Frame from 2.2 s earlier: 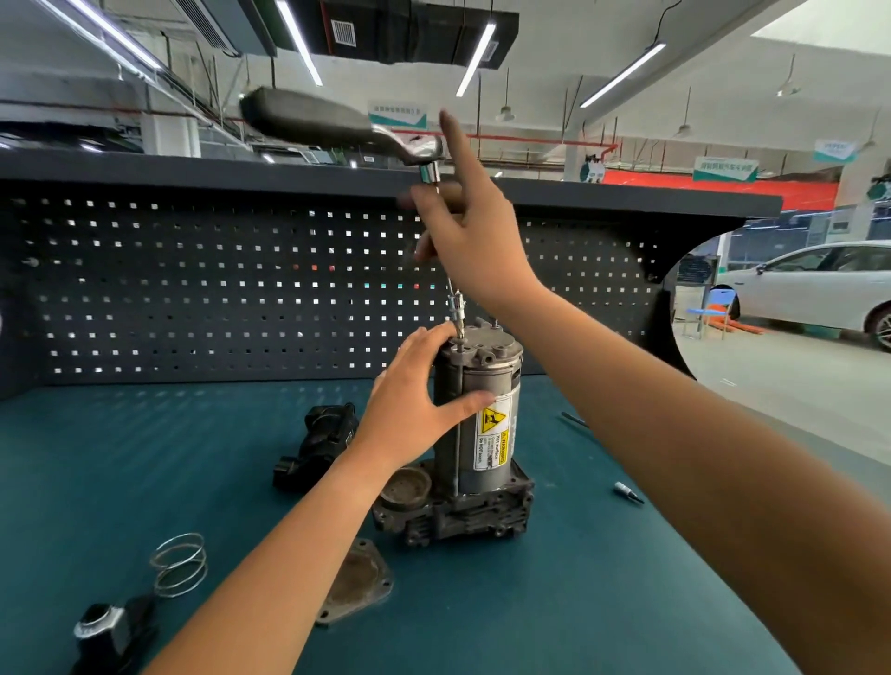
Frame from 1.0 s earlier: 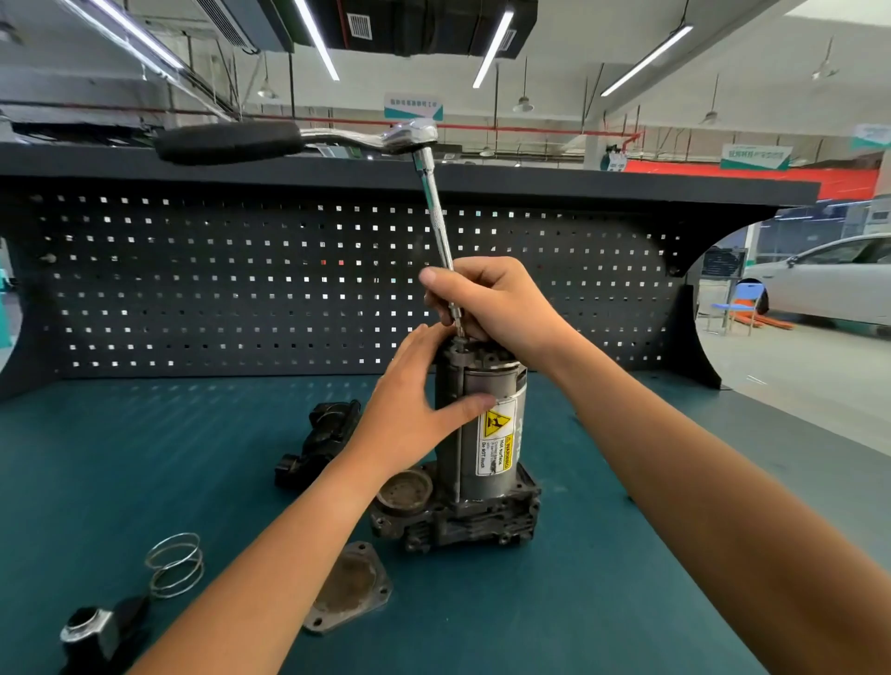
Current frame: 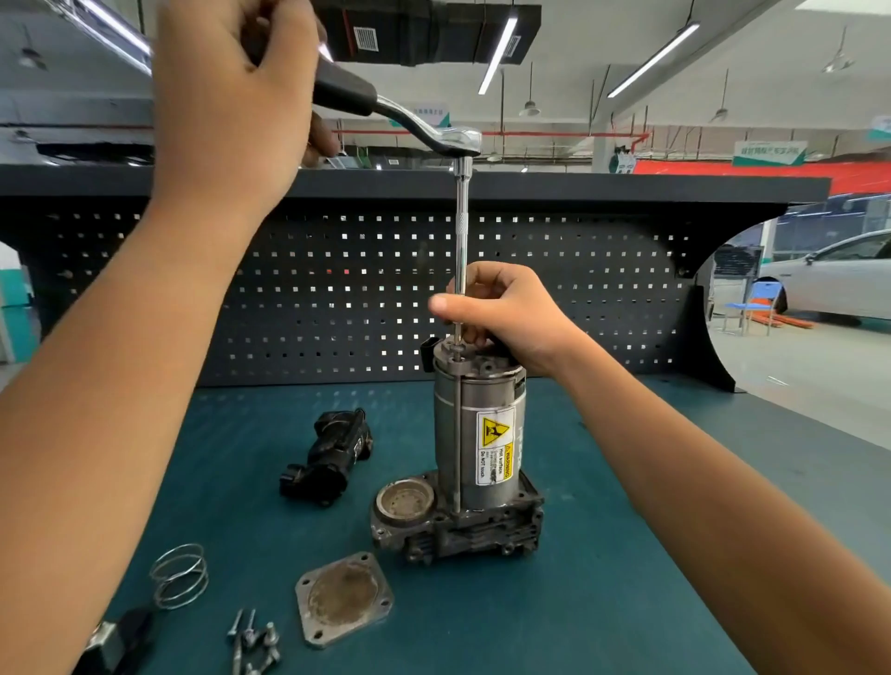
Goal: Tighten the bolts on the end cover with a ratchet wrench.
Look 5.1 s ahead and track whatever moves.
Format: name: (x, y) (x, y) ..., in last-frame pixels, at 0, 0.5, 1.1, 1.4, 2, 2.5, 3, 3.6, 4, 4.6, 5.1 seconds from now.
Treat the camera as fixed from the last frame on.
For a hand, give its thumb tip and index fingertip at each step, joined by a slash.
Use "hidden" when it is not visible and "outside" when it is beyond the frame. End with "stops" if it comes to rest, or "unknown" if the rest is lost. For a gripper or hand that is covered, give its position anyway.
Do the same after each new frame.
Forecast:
ratchet wrench with black handle and extension bar: (425, 134) (413, 148) (448, 154) (454, 160) (431, 136) (396, 155) (416, 140) (422, 152) (461, 142) (405, 149) (390, 144)
left hand: outside/(322, 34) (268, 70)/(316, 107) (537, 32)/(521, 21) (530, 22)/(525, 20) (335, 52)/(370, 60) (278, 123)/(322, 123) (310, 74)/(347, 88) (313, 123)/(359, 116) (438, 77)/(444, 78) (287, 107)/(332, 110) (257, 97)/(295, 92)
right hand: (425, 305)/(456, 311) (429, 294)/(429, 315) (425, 291)/(422, 311) (441, 284)/(417, 294) (454, 296)/(437, 294) (448, 278)/(422, 281) (453, 286)/(435, 291) (448, 294)/(429, 294) (425, 291)/(422, 293) (428, 297)/(417, 295) (423, 293)/(413, 298)

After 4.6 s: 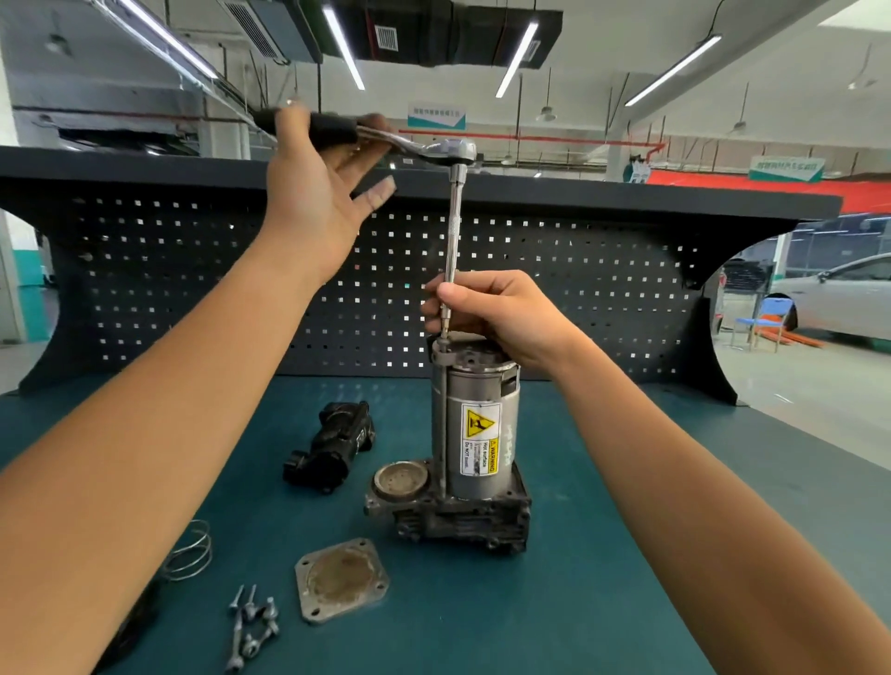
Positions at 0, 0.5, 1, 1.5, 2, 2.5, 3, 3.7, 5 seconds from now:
ratchet wrench with black handle and extension bar: (422, 150) (408, 145) (408, 141) (392, 158) (435, 142) (410, 156) (414, 155) (411, 146) (400, 152)
left hand: (313, 106)/(354, 110) (286, 96)/(322, 93) (310, 76)/(339, 82) (283, 128)/(321, 121) (403, 91)/(409, 73) (303, 132)/(340, 124) (296, 125)/(335, 119) (316, 78)/(320, 69) (293, 100)/(298, 89)

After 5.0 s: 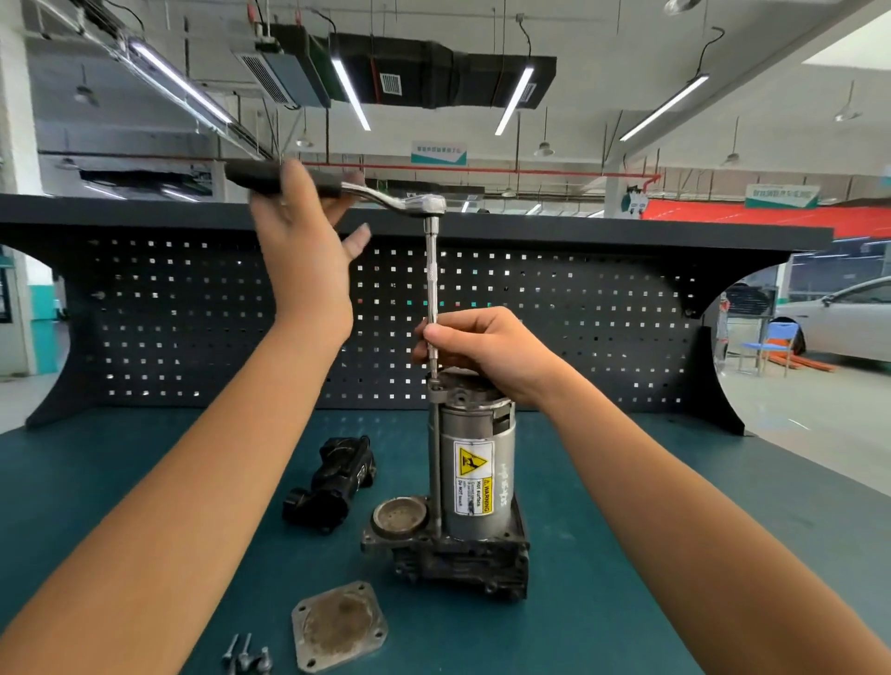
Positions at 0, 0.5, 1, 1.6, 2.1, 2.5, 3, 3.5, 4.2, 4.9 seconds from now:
ratchet wrench with black handle and extension bar: (397, 205) (421, 204) (421, 196) (409, 198) (396, 212) (428, 207) (397, 209) (396, 207) (414, 199) (430, 202)
left hand: (297, 162)/(302, 151) (327, 175)/(364, 176) (351, 153)/(326, 126) (348, 137)/(329, 118) (323, 202)/(329, 194) (455, 162)/(416, 150) (315, 192)/(325, 182) (306, 172)/(309, 164) (330, 147)/(328, 141) (356, 151)/(356, 143)

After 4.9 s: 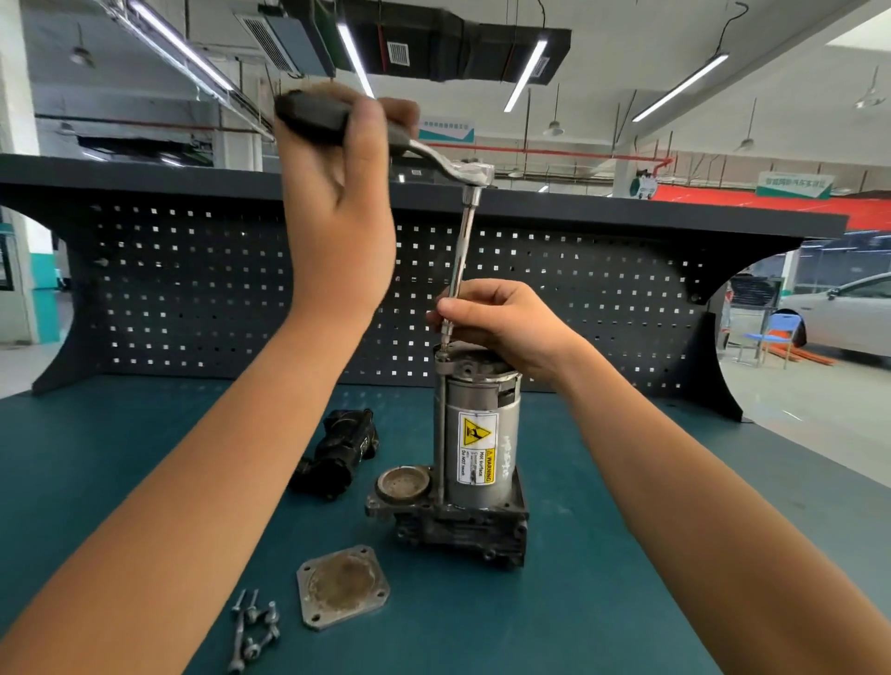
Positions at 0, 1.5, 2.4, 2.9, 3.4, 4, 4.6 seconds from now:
ratchet wrench with black handle and extension bar: (445, 166) (423, 167) (408, 173) (431, 168) (415, 172) stops
left hand: (373, 107)/(373, 98) (334, 112)/(339, 106) (295, 125)/(318, 123) (405, 116)/(393, 105) (317, 125)/(343, 123) (323, 141)/(359, 137) (318, 130)/(333, 124)
right hand: (435, 307)/(435, 307) (431, 310)/(425, 309) (439, 292)/(415, 286) (431, 309)/(424, 295) (434, 313)/(424, 306) stops

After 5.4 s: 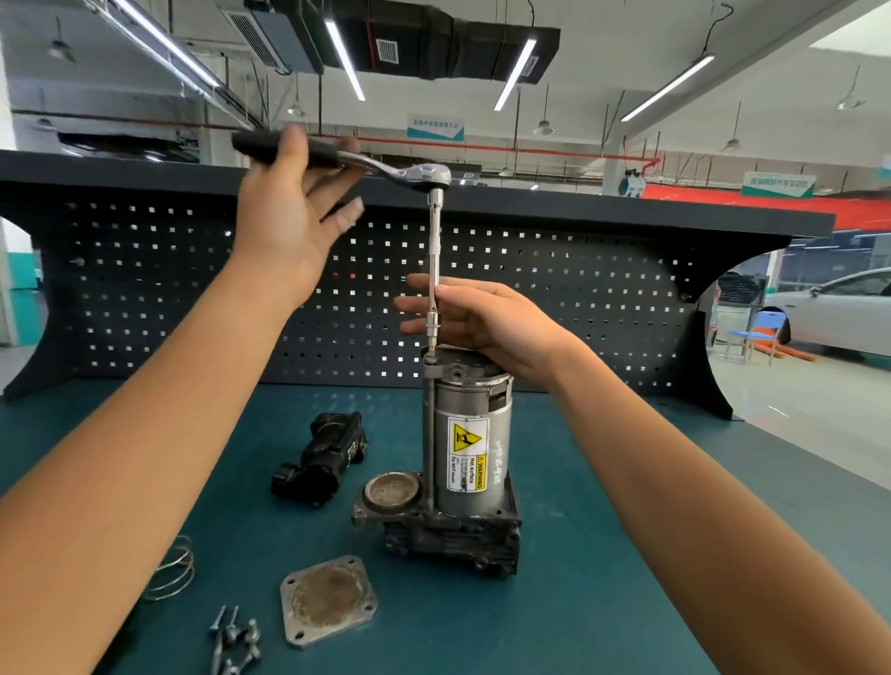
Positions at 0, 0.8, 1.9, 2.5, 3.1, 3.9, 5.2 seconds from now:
left hand: (293, 131)/(321, 129) (300, 152)/(324, 148) (363, 112)/(344, 111) (308, 132)/(315, 134) (296, 141)/(315, 142) (358, 113)/(338, 107) (305, 146)/(316, 148)
right hand: (428, 289)/(405, 281) (421, 295)/(397, 292) (424, 313)/(414, 301) (420, 312)/(409, 308) (423, 314)/(410, 297) (423, 312)/(416, 300) (424, 313)/(412, 294)

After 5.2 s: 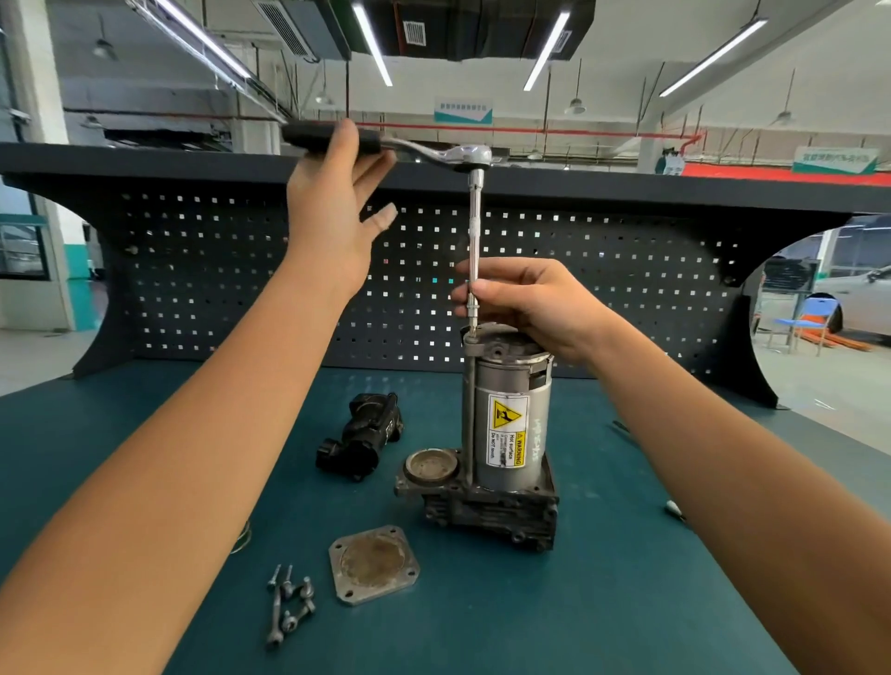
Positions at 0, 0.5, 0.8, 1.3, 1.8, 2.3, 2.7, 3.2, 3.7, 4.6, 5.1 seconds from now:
ratchet wrench with black handle and extension bar: (439, 156) (431, 156) (441, 154) (433, 162) (465, 144) (438, 151) (434, 158) (454, 143) (452, 148) (461, 145) (449, 152)
left hand: (354, 128)/(364, 129) (346, 121)/(356, 123) (357, 120)/(368, 120) (348, 146)/(368, 143) (424, 84)/(402, 79) (361, 108)/(356, 105) (344, 126)/(356, 130) (437, 79)/(407, 67) (401, 84)/(385, 78) (432, 78)/(415, 77) (372, 111)/(373, 111)
right hand: (467, 292)/(455, 273) (461, 287)/(445, 267) (460, 292)/(450, 283) (464, 288)/(445, 273) (460, 294)/(456, 282) (463, 297)/(451, 277) (465, 284)/(448, 277) (461, 285)/(451, 279) (458, 287)/(450, 283) (468, 270)/(451, 260) (466, 270)/(453, 273)

